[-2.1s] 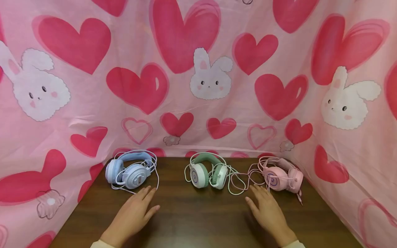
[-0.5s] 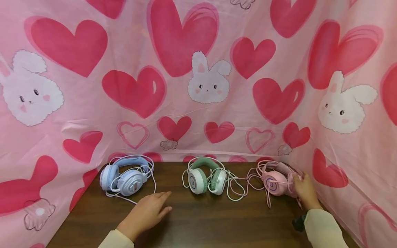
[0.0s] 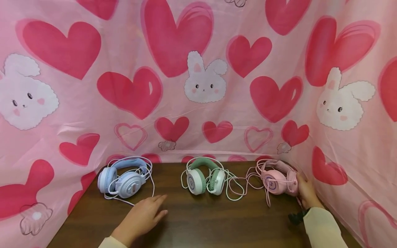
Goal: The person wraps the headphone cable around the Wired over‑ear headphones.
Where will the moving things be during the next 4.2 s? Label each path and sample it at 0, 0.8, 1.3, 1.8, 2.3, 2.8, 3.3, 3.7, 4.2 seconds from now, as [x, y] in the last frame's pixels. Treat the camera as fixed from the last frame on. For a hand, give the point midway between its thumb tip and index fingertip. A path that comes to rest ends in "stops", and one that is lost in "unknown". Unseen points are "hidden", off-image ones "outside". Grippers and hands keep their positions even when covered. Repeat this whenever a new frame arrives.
pink wired over-ear headphones: [280, 178] [280, 179] [279, 179] [277, 175] [264, 172] [246, 174] [225, 177] [212, 182] [209, 191]
left hand: [165, 206] [163, 210] [162, 212] [169, 209] [187, 197] [196, 193] [189, 187] [187, 187] [187, 205]
right hand: [302, 175] [302, 177] [301, 178] [300, 174] [289, 167] [270, 163] [247, 163] [230, 163] [224, 166]

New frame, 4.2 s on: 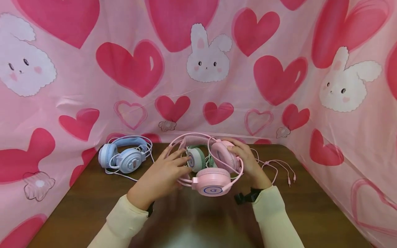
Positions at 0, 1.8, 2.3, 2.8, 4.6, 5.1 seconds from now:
pink wired over-ear headphones: [211, 167] [213, 163] [209, 162] [215, 167] [228, 165] [229, 164]
left hand: [189, 181] [187, 183] [184, 175] [189, 177] [198, 187] [197, 188]

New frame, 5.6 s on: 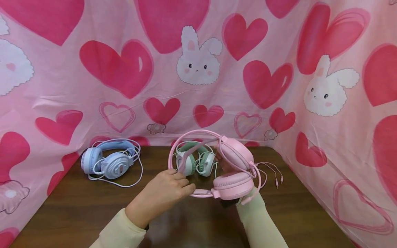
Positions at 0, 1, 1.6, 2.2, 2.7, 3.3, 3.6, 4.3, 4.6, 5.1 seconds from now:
pink wired over-ear headphones: [218, 166] [208, 161] [197, 148] [195, 142] [193, 152] [182, 155] [180, 157] [192, 167] [194, 176] [195, 190]
left hand: [187, 189] [181, 184] [173, 168] [174, 164] [170, 174] [157, 178] [156, 180] [164, 191] [166, 199] [164, 210]

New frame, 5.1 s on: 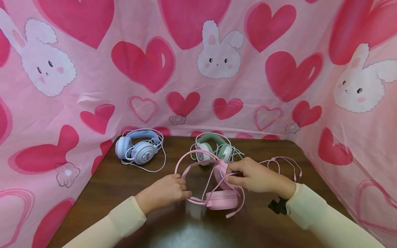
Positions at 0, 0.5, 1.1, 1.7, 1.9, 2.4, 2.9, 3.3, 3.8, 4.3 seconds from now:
pink wired over-ear headphones: [212, 182] [214, 189] [218, 194] [220, 193] [220, 194] [221, 194] [222, 193] [224, 194] [223, 186] [226, 181]
left hand: [184, 197] [184, 201] [186, 206] [189, 205] [189, 205] [190, 204] [191, 204] [192, 204] [191, 200] [195, 194]
right hand: [229, 183] [231, 182] [232, 171] [234, 161] [234, 158] [235, 157] [235, 158] [235, 160] [231, 162] [227, 159]

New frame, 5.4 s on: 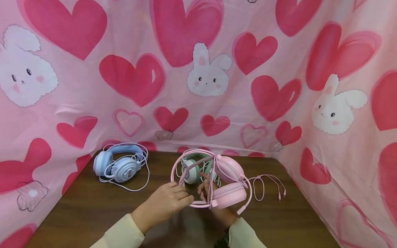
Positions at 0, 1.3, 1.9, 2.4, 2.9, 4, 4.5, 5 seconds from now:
pink wired over-ear headphones: [215, 180] [209, 170] [205, 166] [199, 162] [197, 162] [195, 167] [198, 173] [199, 181]
left hand: [190, 202] [187, 190] [183, 186] [179, 183] [177, 182] [174, 187] [176, 193] [174, 201]
right hand: [202, 179] [190, 203] [190, 203] [185, 214] [188, 226] [222, 210] [223, 200] [224, 192]

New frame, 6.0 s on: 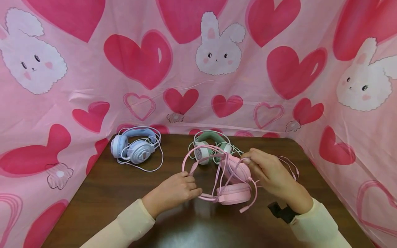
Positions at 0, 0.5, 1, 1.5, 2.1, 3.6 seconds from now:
pink wired over-ear headphones: [222, 176] [221, 186] [228, 192] [229, 192] [228, 190] [234, 188]
left hand: [196, 193] [195, 201] [198, 205] [199, 206] [198, 203] [203, 202]
right hand: [243, 165] [243, 163] [243, 157] stops

